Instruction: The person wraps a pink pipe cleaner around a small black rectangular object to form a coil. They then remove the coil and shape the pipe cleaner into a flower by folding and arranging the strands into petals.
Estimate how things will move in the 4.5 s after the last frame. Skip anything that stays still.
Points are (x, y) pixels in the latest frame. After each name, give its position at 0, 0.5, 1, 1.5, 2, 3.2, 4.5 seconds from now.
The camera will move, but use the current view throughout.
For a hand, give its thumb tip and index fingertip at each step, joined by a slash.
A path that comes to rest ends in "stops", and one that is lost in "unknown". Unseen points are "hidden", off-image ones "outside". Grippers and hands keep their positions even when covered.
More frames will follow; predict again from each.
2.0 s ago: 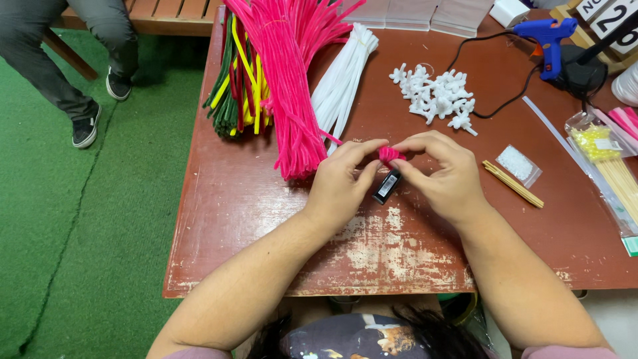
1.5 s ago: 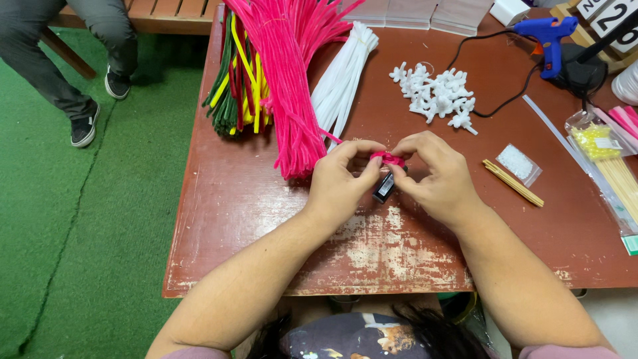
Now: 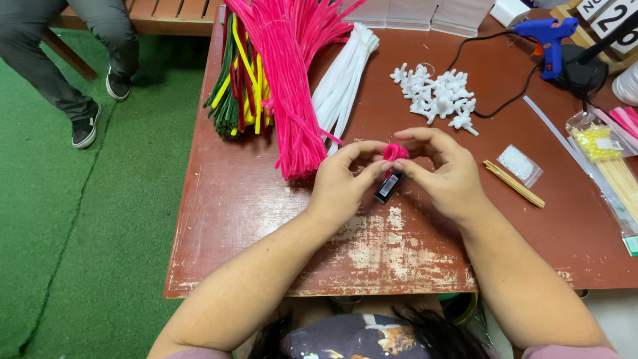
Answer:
pink looped pipe cleaner flower: (394, 155) (398, 153) (401, 157) (402, 158) (404, 164) (404, 169) (406, 153)
left hand: (391, 162)/(389, 146) (390, 162)/(388, 150) (389, 166)/(388, 156) (388, 167)/(388, 157) (392, 172)/(392, 163) (392, 175)/(394, 167) (394, 165)/(393, 159)
right hand: (393, 163)/(398, 134) (403, 155)/(409, 141) (395, 168)/(398, 155) (405, 166)/(407, 158) (400, 173)/(401, 157) (401, 169)/(403, 161) (403, 159)/(402, 153)

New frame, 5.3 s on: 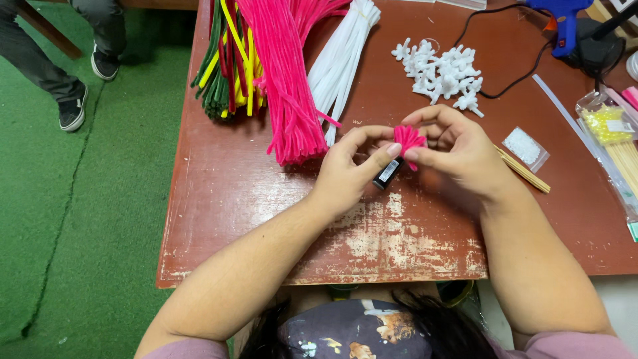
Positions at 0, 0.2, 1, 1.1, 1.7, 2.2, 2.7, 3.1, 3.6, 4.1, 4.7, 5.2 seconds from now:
pink looped pipe cleaner flower: (409, 142) (404, 148) (392, 146) (390, 143) (386, 134) (387, 137) (386, 134) (393, 139) (390, 139) (387, 134) (394, 141) (380, 130)
left hand: (402, 149)/(397, 134) (395, 151)/(394, 142) (393, 154)/(390, 141) (393, 153)/(388, 141) (392, 138)/(385, 134) (388, 142)/(384, 137) (389, 137)/(385, 136) (393, 146)/(387, 135) (393, 144)/(389, 143) (395, 141)/(390, 133) (397, 148)/(396, 138) (383, 130)/(382, 126)
right hand: (403, 156)/(406, 121) (405, 166)/(407, 118) (400, 154)/(398, 146) (398, 150)/(396, 141) (412, 136)/(407, 132) (395, 152)/(400, 148) (407, 142)/(403, 132) (400, 147)/(401, 140) (394, 149)/(401, 148) (409, 137)/(409, 125) (399, 142)/(399, 141) (405, 137)/(401, 141)

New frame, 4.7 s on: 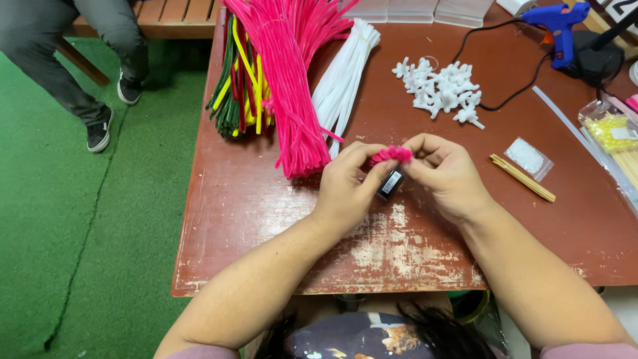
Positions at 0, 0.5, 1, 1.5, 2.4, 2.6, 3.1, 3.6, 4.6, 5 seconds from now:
pink looped pipe cleaner flower: (392, 155) (378, 145) (386, 154) (390, 161) (400, 155) (403, 150) (400, 150) (408, 146) (398, 157) (399, 160)
left hand: (394, 161)/(392, 153) (379, 145)/(379, 141) (392, 159)/(388, 155) (390, 167)/(389, 154) (388, 152)/(386, 142) (390, 153)/(388, 144) (390, 154)/(386, 144) (392, 162)/(395, 157) (396, 165)/(394, 154) (395, 168)/(393, 156)
right hand: (397, 156)/(398, 154) (402, 151)/(400, 154) (415, 146)/(408, 143) (400, 159)/(398, 166) (404, 153)/(405, 162) (411, 152)/(410, 158) (400, 154)/(398, 146) (414, 143)/(414, 147) (403, 153)/(403, 150) (397, 160)/(397, 160)

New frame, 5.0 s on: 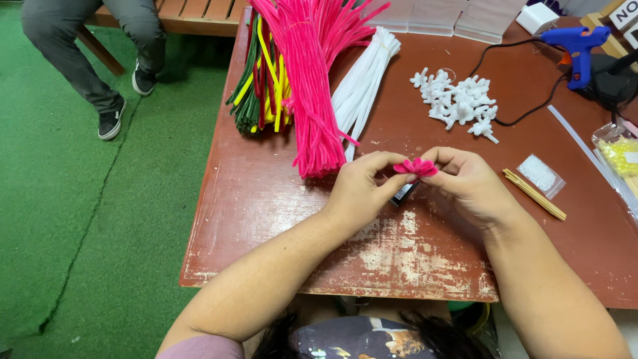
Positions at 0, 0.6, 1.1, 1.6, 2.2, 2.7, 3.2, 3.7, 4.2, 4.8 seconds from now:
pink looped pipe cleaner flower: (416, 168) (409, 163) (410, 155) (420, 172) (413, 161) (406, 153) (408, 157) (421, 178) (420, 181) (414, 175)
left hand: (412, 175)/(411, 163) (410, 169)/(405, 162) (412, 164)/(408, 156) (411, 174)/(418, 162) (414, 167)/(411, 158) (409, 159)/(407, 150) (407, 162)/(402, 155) (408, 184)/(414, 174) (404, 187)/(410, 177) (408, 184)/(409, 175)
right hand: (414, 168)/(413, 167) (414, 175)/(416, 165) (424, 159)/(420, 155) (430, 169)/(417, 178) (417, 171)/(421, 165) (427, 157)/(422, 159) (439, 154)/(429, 157) (419, 183)/(422, 186) (417, 185)/(418, 189) (413, 183)/(416, 181)

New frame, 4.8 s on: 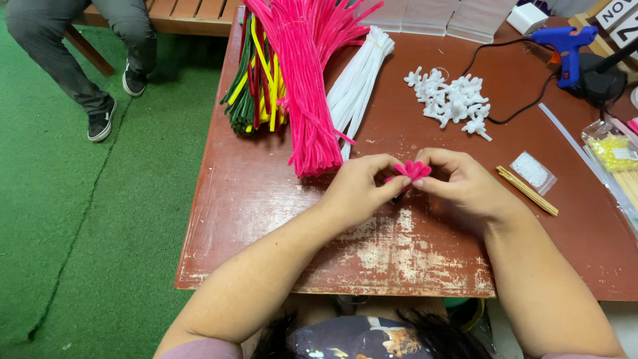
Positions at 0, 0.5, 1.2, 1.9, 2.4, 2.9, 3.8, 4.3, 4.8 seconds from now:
pink looped pipe cleaner flower: (412, 173) (405, 165) (407, 162) (406, 157) (409, 162) (410, 162) (410, 172) (409, 172) (413, 160)
left hand: (406, 182)/(407, 173) (402, 168)/(400, 166) (407, 167)/(404, 165) (404, 160)/(402, 162) (407, 163)/(406, 166) (405, 173)/(403, 158) (394, 174)/(400, 167) (395, 172)/(400, 165) (408, 168)/(410, 145)
right hand: (410, 181)/(413, 179) (411, 174)/(415, 172) (409, 170)/(415, 165) (424, 162)/(424, 147) (422, 164)/(426, 159) (430, 151)/(429, 151) (408, 171)/(407, 179) (407, 170)/(404, 180) (415, 166)/(410, 171)

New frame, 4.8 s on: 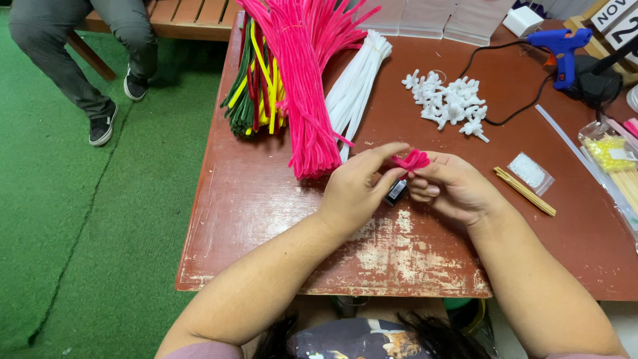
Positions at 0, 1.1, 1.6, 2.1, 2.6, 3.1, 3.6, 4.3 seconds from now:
pink looped pipe cleaner flower: (411, 162) (404, 162) (402, 157) (402, 155) (402, 158) (412, 165) (417, 173) (404, 174)
left hand: (406, 169)/(408, 146) (402, 164)/(400, 156) (400, 159)/(396, 153) (397, 156)/(393, 149) (398, 158)/(395, 153) (405, 168)/(410, 157) (411, 175)/(414, 165) (402, 172)/(403, 166)
right hand: (413, 168)/(409, 172) (404, 171)/(408, 165) (419, 156)/(415, 158) (426, 150)/(416, 153) (415, 162)/(418, 157) (419, 161)/(417, 164) (413, 179)/(416, 182) (412, 173)/(411, 171)

